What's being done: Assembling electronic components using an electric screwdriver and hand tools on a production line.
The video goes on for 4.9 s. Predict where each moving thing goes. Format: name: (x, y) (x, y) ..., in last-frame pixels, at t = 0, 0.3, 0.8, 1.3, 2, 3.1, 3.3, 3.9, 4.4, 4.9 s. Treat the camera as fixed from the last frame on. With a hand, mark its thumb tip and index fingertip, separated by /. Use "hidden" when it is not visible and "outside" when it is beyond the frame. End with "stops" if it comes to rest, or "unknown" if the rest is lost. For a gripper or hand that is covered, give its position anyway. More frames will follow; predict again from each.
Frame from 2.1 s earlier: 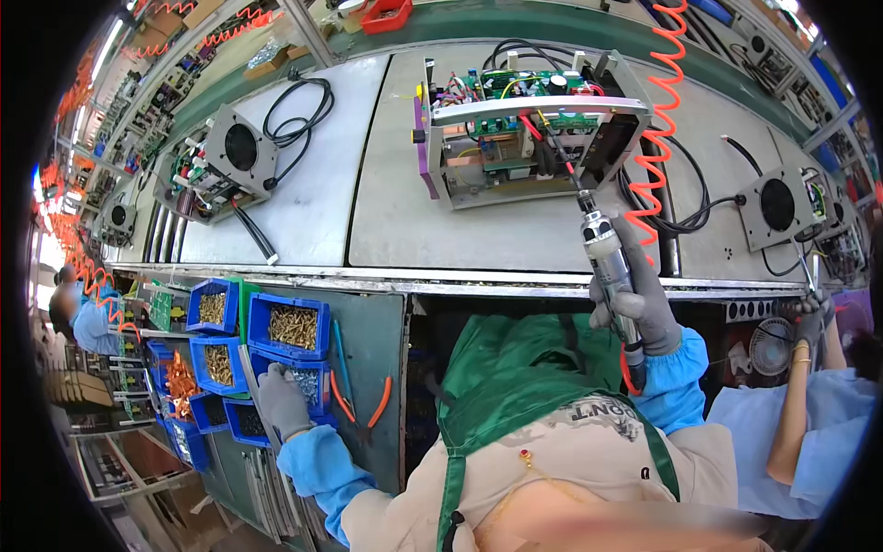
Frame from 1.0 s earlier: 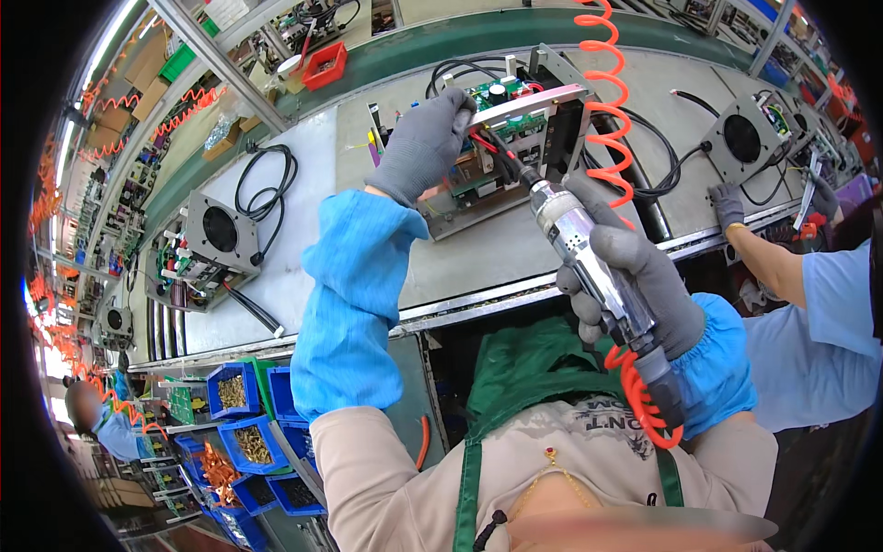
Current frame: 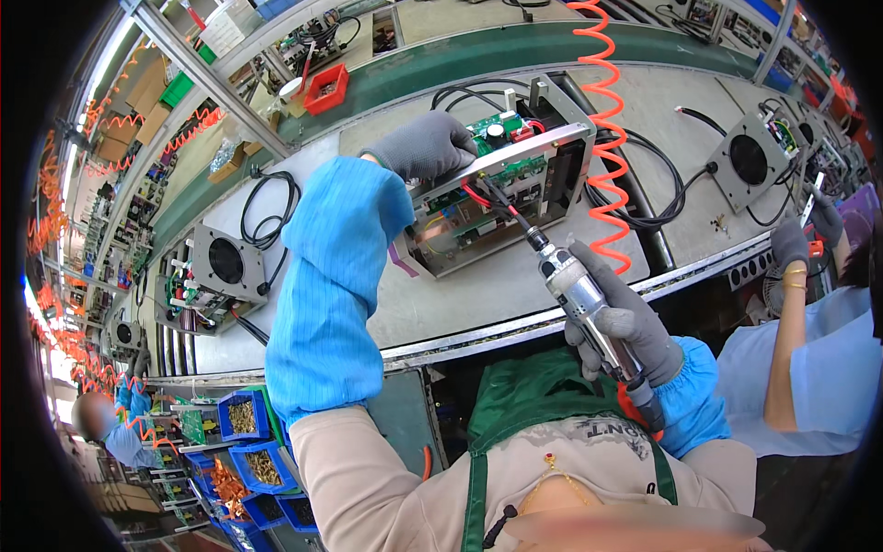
silver pneumatic screwdriver: (578, 294) (578, 297) (574, 301) (571, 307) (572, 302) (571, 302) (568, 300) (566, 302) (567, 301) (560, 306)
left hand: (468, 162)/(471, 155) (460, 169)/(467, 160) (468, 174)/(473, 157) (470, 180)/(482, 160) (472, 160)/(480, 156) (471, 163)/(477, 157) (473, 162)/(479, 153) (477, 156)/(477, 153) (476, 172)/(480, 137) (476, 181)/(485, 149)
right hand: (601, 319)/(573, 251) (602, 323)/(572, 255) (588, 330)/(569, 257) (585, 326)/(567, 258) (586, 332)/(571, 253) (582, 337)/(571, 257) (580, 337)/(569, 258) (580, 327)/(566, 255) (585, 325)/(569, 255) (567, 340)/(562, 257)

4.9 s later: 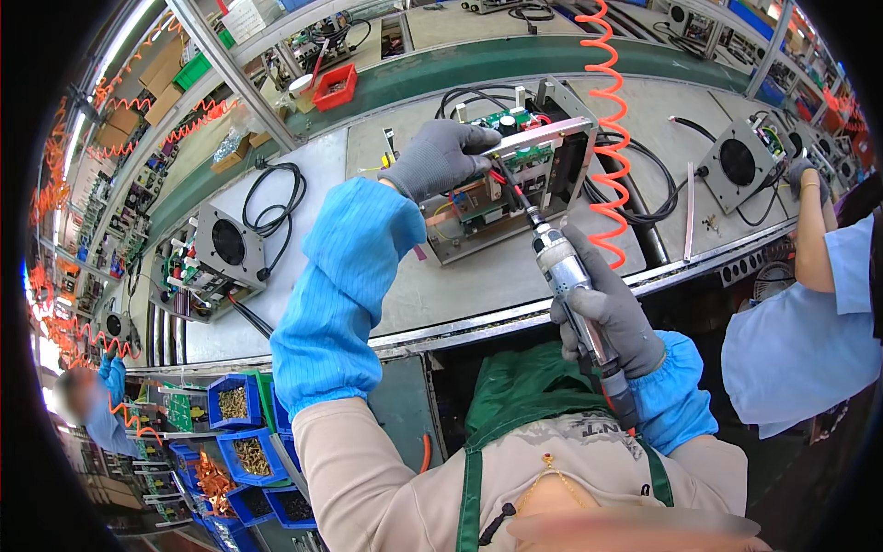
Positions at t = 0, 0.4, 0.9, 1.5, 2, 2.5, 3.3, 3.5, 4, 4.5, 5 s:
silver pneumatic screwdriver: (567, 277) (578, 280) (589, 296) (588, 285) (580, 286) (565, 283) (572, 276) (571, 282) (573, 273) (580, 266) (569, 245)
open electronics chassis with purple panel: (494, 174) (494, 173) (494, 173) (490, 172) (491, 168) (491, 167) (493, 164) (492, 166) (490, 164) (491, 169) (462, 141)
left hand: (485, 166)/(493, 138) (504, 189)/(535, 151) (566, 274)/(588, 266) (485, 172)/(476, 143) (483, 168)/(479, 150) (490, 165)/(481, 148) (491, 165)/(482, 147) (492, 166)/(481, 124) (488, 167)/(482, 121) (377, 128)/(371, 115) (390, 164)/(390, 160)
right hand: (576, 306)/(566, 234) (594, 270)/(565, 244) (603, 325)/(572, 334) (582, 310)/(557, 267) (568, 309)/(546, 274) (573, 298)/(554, 310) (565, 324)/(563, 240) (562, 324)/(563, 244) (569, 313)/(563, 250) (590, 265)/(580, 240) (519, 106)/(523, 96)

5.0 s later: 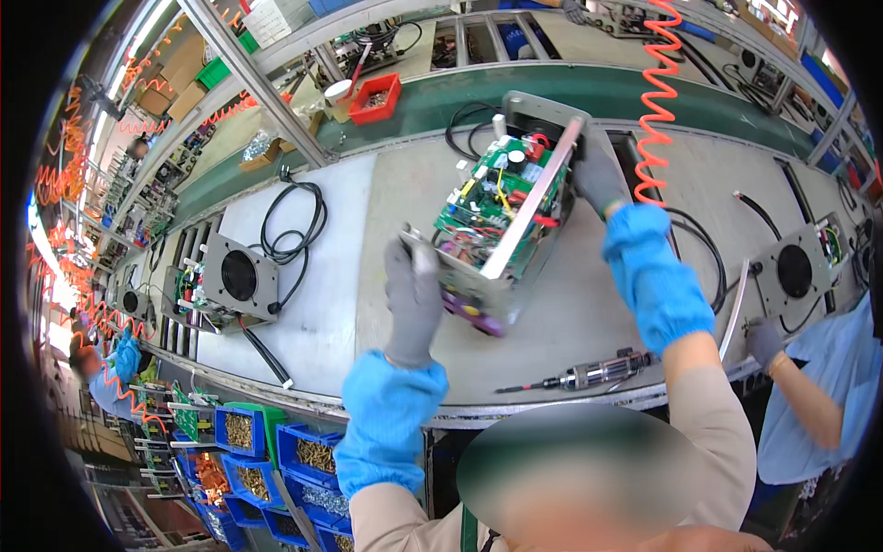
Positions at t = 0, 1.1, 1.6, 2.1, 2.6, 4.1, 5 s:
silver pneumatic screwdriver: (596, 373) (596, 373) (596, 372) (582, 381) (550, 440) (559, 466) (541, 469)
open electronics chassis with purple panel: (504, 214) (486, 240) (509, 243) stops
left hand: (414, 246)/(416, 231) (398, 247)/(388, 251) (446, 328)/(420, 312) (474, 420)/(465, 395) (326, 445)/(325, 437) (444, 399)/(446, 387) (287, 489)/(281, 483)
right hand: (577, 164)/(582, 151) (552, 344)/(594, 282) (627, 370)/(610, 344) (609, 394)/(597, 345) (588, 440)/(557, 413) (583, 491)/(556, 424) (580, 482)/(550, 406)

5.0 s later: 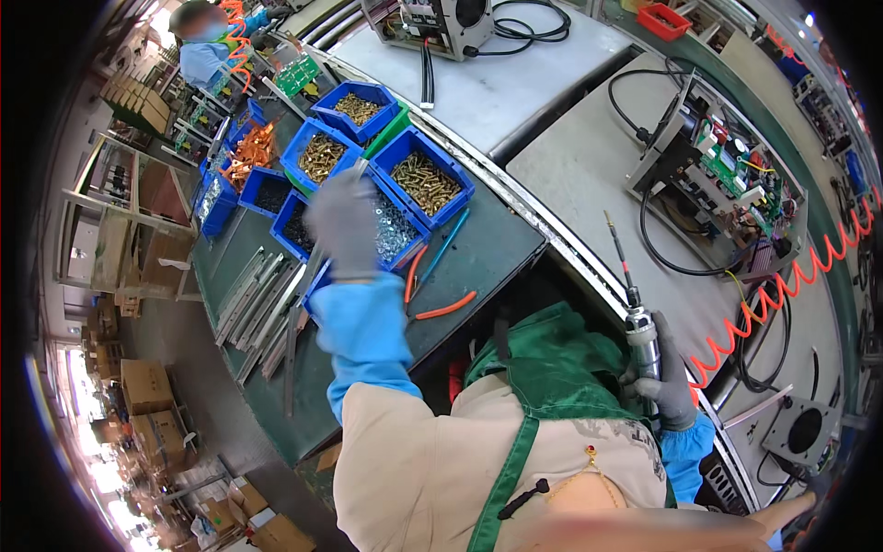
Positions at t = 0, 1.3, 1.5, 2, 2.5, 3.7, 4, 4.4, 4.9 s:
silver pneumatic screwdriver: (643, 342) (661, 338) (665, 339) (674, 342) (709, 377) (721, 367) (707, 350) (705, 353) (703, 338)
long silver metal rail: (309, 273) (321, 238) (320, 234) (538, 118) (662, 193) (744, 178) stops
small brass screw: (607, 217) (640, 205) (648, 204) (675, 206) (765, 246) (779, 237) (751, 215) (751, 221) (746, 203)
left hand: (361, 184)/(360, 175) (333, 247)/(324, 242) (325, 239)/(318, 236) (485, 76)/(496, 70) (625, 197)/(622, 193) (730, 180)/(749, 177) (731, 179)/(753, 183) (732, 179)/(752, 185) (740, 183)/(756, 189)
right hand: (639, 390)/(652, 313) (655, 381)/(672, 309) (659, 382)/(677, 311) (662, 391)/(689, 318) (682, 421)/(732, 362) (697, 408)/(747, 351) (687, 396)/(726, 333) (689, 397)/(726, 336) (688, 380)/(722, 321)

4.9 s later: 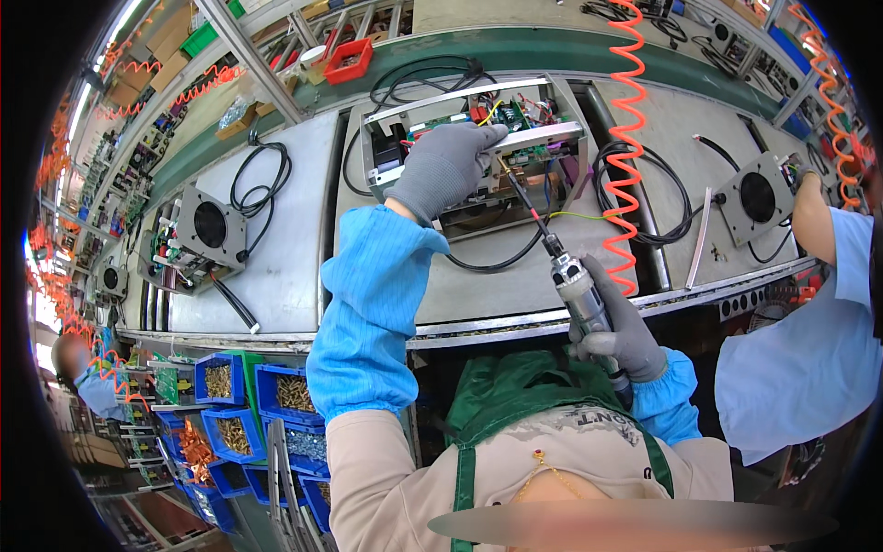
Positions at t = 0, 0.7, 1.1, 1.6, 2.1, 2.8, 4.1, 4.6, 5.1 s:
silver pneumatic screwdriver: (579, 294) (585, 290) (579, 289) (575, 289) (579, 289) (592, 308) (609, 335) (575, 356) (575, 368)
small brass screw: hidden hidden hidden hidden hidden hidden hidden (510, 247) (485, 261)
left hand: (483, 148)/(503, 132) (482, 155)/(502, 132) (426, 173)/(430, 138) (398, 183)/(394, 165) (395, 185)/(398, 154) (394, 168)/(398, 141) (548, 299)/(547, 290) (498, 227)/(517, 244) (482, 232)/(493, 254)
right hand: (591, 349)/(584, 260) (620, 304)/(588, 252) (600, 319)/(585, 248) (597, 322)/(581, 251) (602, 318)/(588, 248) (612, 346)/(599, 274) (620, 376)/(617, 302) (583, 406)/(578, 325) (598, 411)/(572, 328)

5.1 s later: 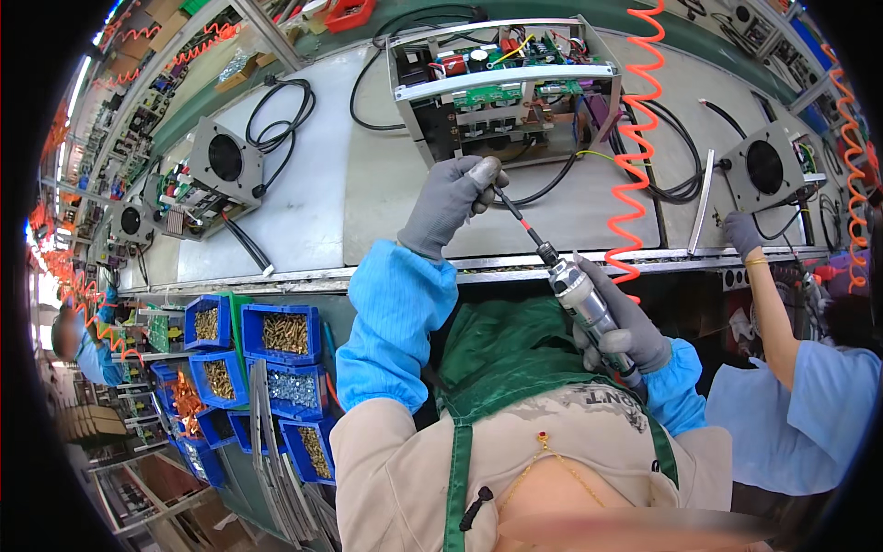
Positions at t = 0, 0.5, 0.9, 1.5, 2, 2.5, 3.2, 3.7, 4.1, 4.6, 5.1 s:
silver pneumatic screwdriver: (582, 301) (581, 299) (596, 282) (616, 267) (609, 236) (618, 228) (609, 210) (629, 205) (623, 206) (618, 208) (612, 208)
long silver metal rail: (505, 76) (505, 76) (505, 76) (509, 72) (509, 73) (512, 73) (510, 66) (523, 75) (523, 75) (523, 75) (534, 81)
small brass screw: (493, 185) (495, 189) (517, 151) (541, 110) (540, 88) (540, 81) hidden hidden hidden hidden hidden
left hand: (492, 155)/(501, 180) (505, 165)/(500, 182) (507, 139)/(520, 134) (487, 82)/(493, 63) (495, 82)/(500, 65) (498, 84)/(504, 66) (500, 76)/(505, 63) (343, 262)/(341, 251) (312, 382)/(305, 388) (294, 333)/(292, 325) (532, 69)/(535, 68)
right hand: (607, 344)/(579, 264) (592, 350)/(579, 263) (614, 330)/(592, 246) (642, 321)/(613, 230) (627, 278)/(610, 201) (647, 243)/(610, 195) (644, 190)/(592, 177) (664, 207)/(620, 202) (655, 217)/(614, 199) (648, 225)/(617, 175) (640, 231)/(615, 183)

